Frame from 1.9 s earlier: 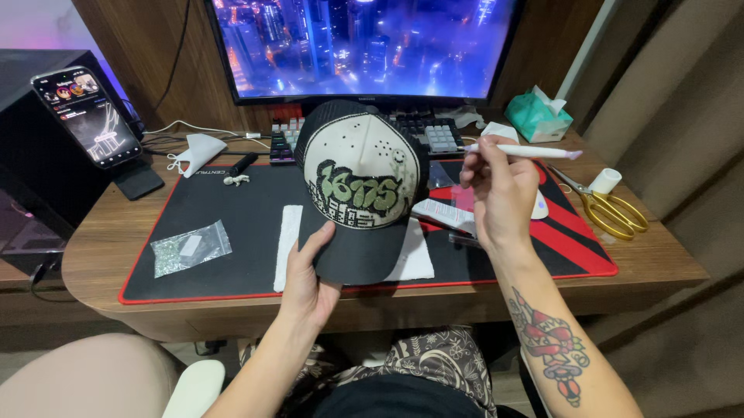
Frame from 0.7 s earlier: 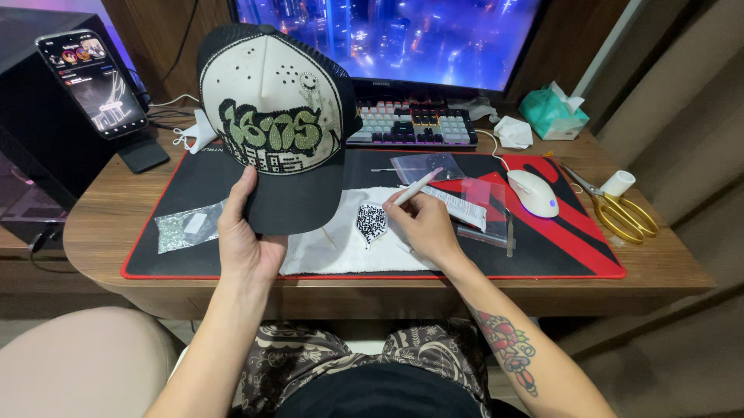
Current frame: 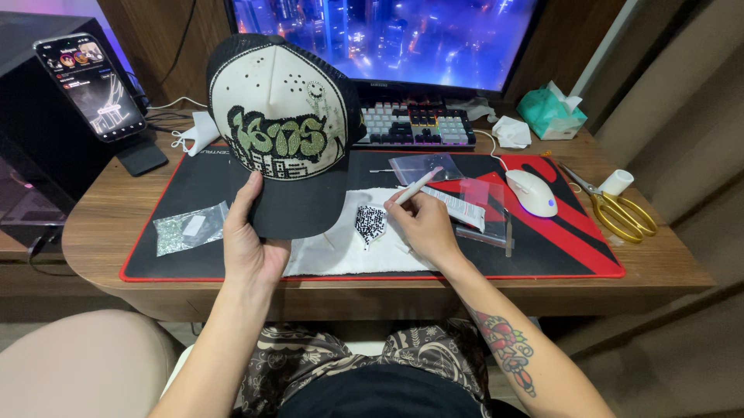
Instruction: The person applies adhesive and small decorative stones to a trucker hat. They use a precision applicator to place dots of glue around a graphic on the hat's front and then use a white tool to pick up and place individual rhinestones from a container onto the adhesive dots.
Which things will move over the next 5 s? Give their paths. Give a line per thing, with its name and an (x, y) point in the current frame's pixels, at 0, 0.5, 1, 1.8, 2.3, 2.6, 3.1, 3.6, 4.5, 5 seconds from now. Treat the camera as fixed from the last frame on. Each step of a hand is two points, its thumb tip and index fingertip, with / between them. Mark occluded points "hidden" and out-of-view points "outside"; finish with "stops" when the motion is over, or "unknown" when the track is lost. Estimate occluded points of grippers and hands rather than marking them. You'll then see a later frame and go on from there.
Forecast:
black and white trucker hat: (286, 134) (289, 136) (291, 139) (405, 191) stops
white rhinestone picker pen with pink ends: (414, 188) (413, 189) (426, 185) (586, 160) (577, 159) (573, 158) (570, 155) stops
left hand: (261, 170)/(262, 168) (263, 172)/(263, 172) (271, 174)/(268, 171) (366, 224)/(358, 210) (366, 231)/(363, 205) stops
right hand: (390, 207)/(388, 205) (388, 208)/(387, 206) (398, 195)/(396, 194) (500, 151)/(500, 153) (497, 153)/(494, 157) (493, 154)/(488, 160) stops

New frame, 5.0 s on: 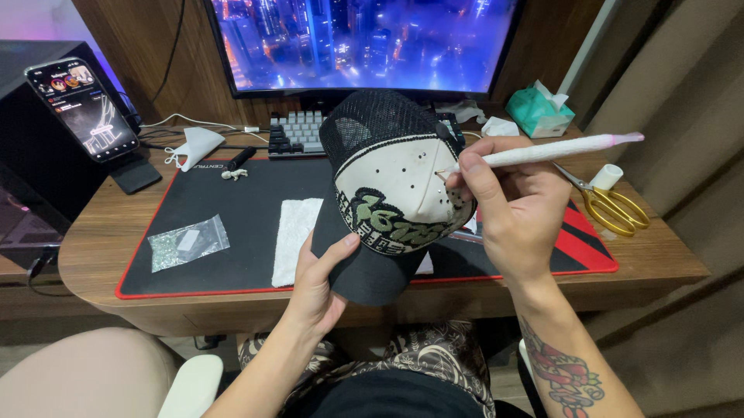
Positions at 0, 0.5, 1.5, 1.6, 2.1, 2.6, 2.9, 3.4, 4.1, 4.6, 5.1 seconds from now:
white rhinestone picker pen with pink ends: (543, 152) (547, 160) (537, 162) (539, 159) (538, 160) (538, 159) (538, 158) (544, 156) (548, 158) (564, 145) (546, 157)
right hand: (468, 154)/(466, 161) (470, 156)/(468, 160) (460, 162)/(462, 162) (464, 157)/(463, 161) (461, 158)/(462, 162) (461, 159)/(463, 159) (463, 158)/(464, 161) (471, 153)/(467, 162) (474, 148)/(473, 155) (500, 143)/(493, 150) (462, 170)/(465, 174)

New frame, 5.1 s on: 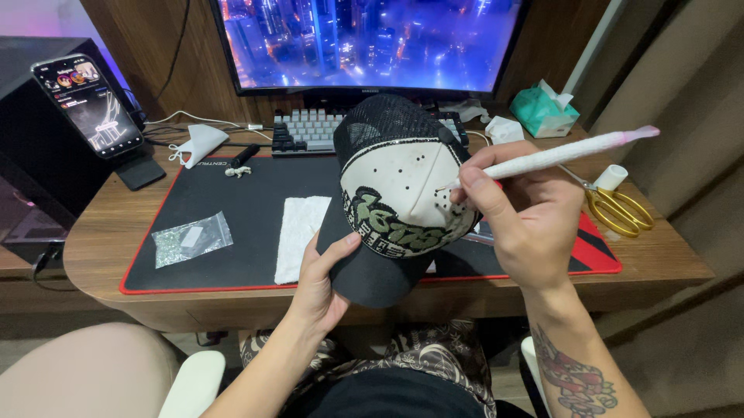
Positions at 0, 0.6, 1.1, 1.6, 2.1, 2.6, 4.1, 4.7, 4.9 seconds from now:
black and white trucker hat: (396, 199) (272, 141) (288, 145) (344, 164) (407, 195) (407, 195) (396, 191) stops
white rhinestone picker pen with pink ends: (551, 157) (405, 186) (395, 193) (497, 173) (529, 193) (528, 195) (519, 168) (509, 183) (508, 184)
left hand: (357, 238)/(358, 215) (254, 176)/(247, 174) (271, 181)/(261, 179) (313, 202)/(303, 195) (366, 244)/(360, 212) (365, 244)/(357, 212) (363, 241)/(351, 210) stops
right hand: (466, 169)/(469, 173) (377, 201)/(377, 201) (373, 209)/(375, 213) (466, 138)/(453, 131) (470, 170)/(473, 157) (465, 177)/(478, 162) (468, 161)/(476, 138) (461, 169)/(470, 157) (459, 168)/(469, 159)

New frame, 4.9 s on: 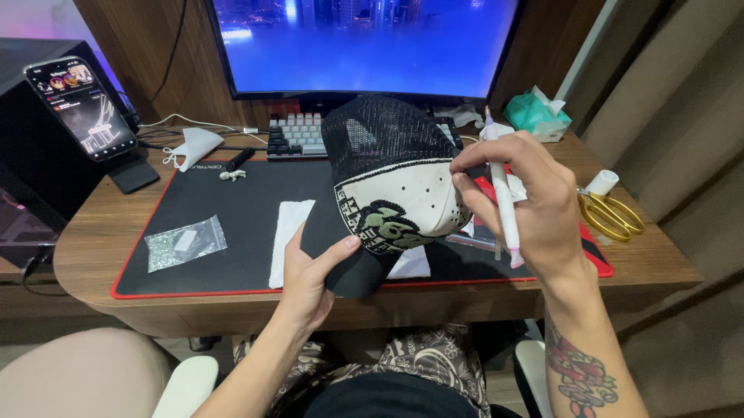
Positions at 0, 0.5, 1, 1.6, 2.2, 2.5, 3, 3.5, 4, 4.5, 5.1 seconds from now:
black and white trucker hat: (386, 193) (387, 195) (390, 199) (390, 199) (388, 193) (385, 190) (379, 190) (355, 165) (349, 158) (335, 164) (339, 198)
white rhinestone picker pen with pink ends: (502, 188) (494, 186) (490, 188) (489, 196) (544, 176) (500, 191) (483, 187) (522, 163) (486, 168) (461, 183) (437, 193)
left hand: (357, 241)/(345, 212) (357, 242)/(347, 212) (360, 245)/(350, 217) (360, 245)/(349, 215) (349, 237)/(339, 210) (351, 237)/(341, 206) (352, 237)/(341, 209) (331, 220)/(313, 196) (330, 211)/(306, 199) (292, 198)/(289, 188) (263, 191)/(307, 173)
right hand: (455, 172)/(464, 164) (456, 174)/(460, 168) (455, 191)/(458, 166) (459, 189)/(461, 177) (500, 169)/(520, 147) (452, 184)/(473, 169) (453, 185)/(457, 164) (475, 148)/(503, 132) (443, 155)/(465, 139) (426, 166)/(435, 162) (407, 189)/(419, 174)

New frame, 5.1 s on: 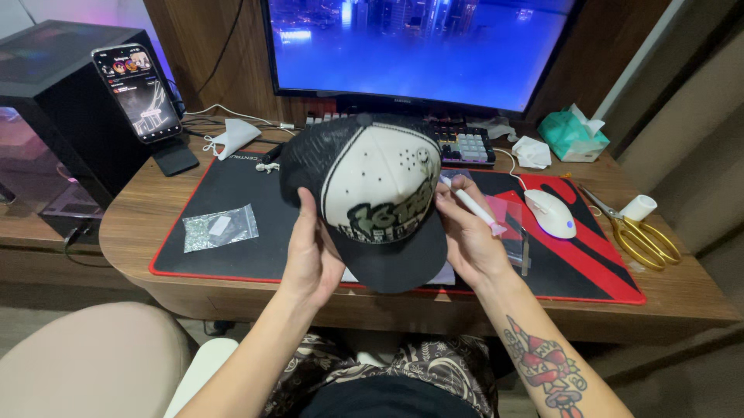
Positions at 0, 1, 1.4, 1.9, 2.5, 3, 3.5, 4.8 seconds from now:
black and white trucker hat: (372, 200) (375, 204) (373, 203) (376, 200) (384, 160) (352, 148) (358, 151) (383, 169)
white rhinestone picker pen with pink ends: (468, 203) (467, 205) (466, 206) (472, 203) (461, 234) (469, 204) (475, 206) (494, 198)
left hand: (302, 185)/(344, 172) (321, 187)/(347, 184) (320, 186)/(342, 182) (311, 187)/(343, 177) (360, 210)/(361, 179) (338, 197)/(329, 171) (345, 203)/(337, 176) (359, 214)/(351, 188)
right hand: (438, 197)/(451, 183) (431, 204)/(444, 186) (432, 203)/(444, 188) (438, 197)/(451, 184) (420, 217)/(445, 205) (446, 186)/(444, 178) (451, 183)/(447, 171) (457, 182)/(470, 158)

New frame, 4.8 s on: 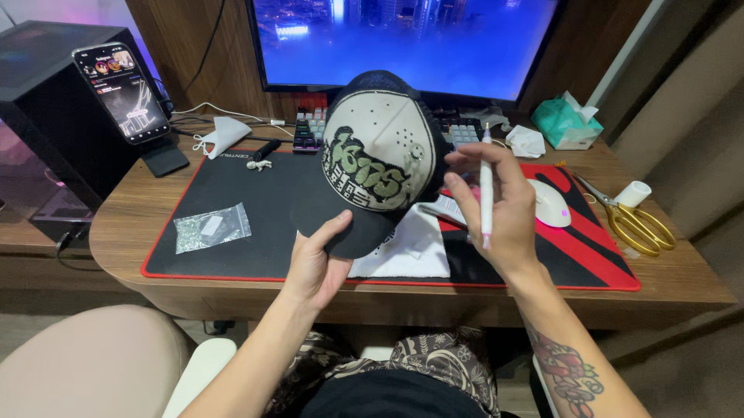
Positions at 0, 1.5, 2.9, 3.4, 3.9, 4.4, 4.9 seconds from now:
black and white trucker hat: (373, 164) (345, 151) (303, 140) (281, 170) (273, 183) stops
small white tray of black rhinestones: (380, 228) (380, 228) (380, 228) (382, 225) (389, 229) (392, 232) (399, 224)
left hand: (351, 209)/(342, 184) (335, 201)/(321, 175) (298, 185)/(285, 167) (269, 193)/(258, 186) (240, 217)/(207, 216) (307, 249)/(271, 202) (421, 259)/(370, 203)
right hand: (448, 174)/(460, 150) (442, 231)/(415, 212) (391, 258)/(394, 205) (373, 263)/(379, 196) (377, 263)/(386, 194) (378, 264)/(387, 190) (386, 261)/(400, 183)

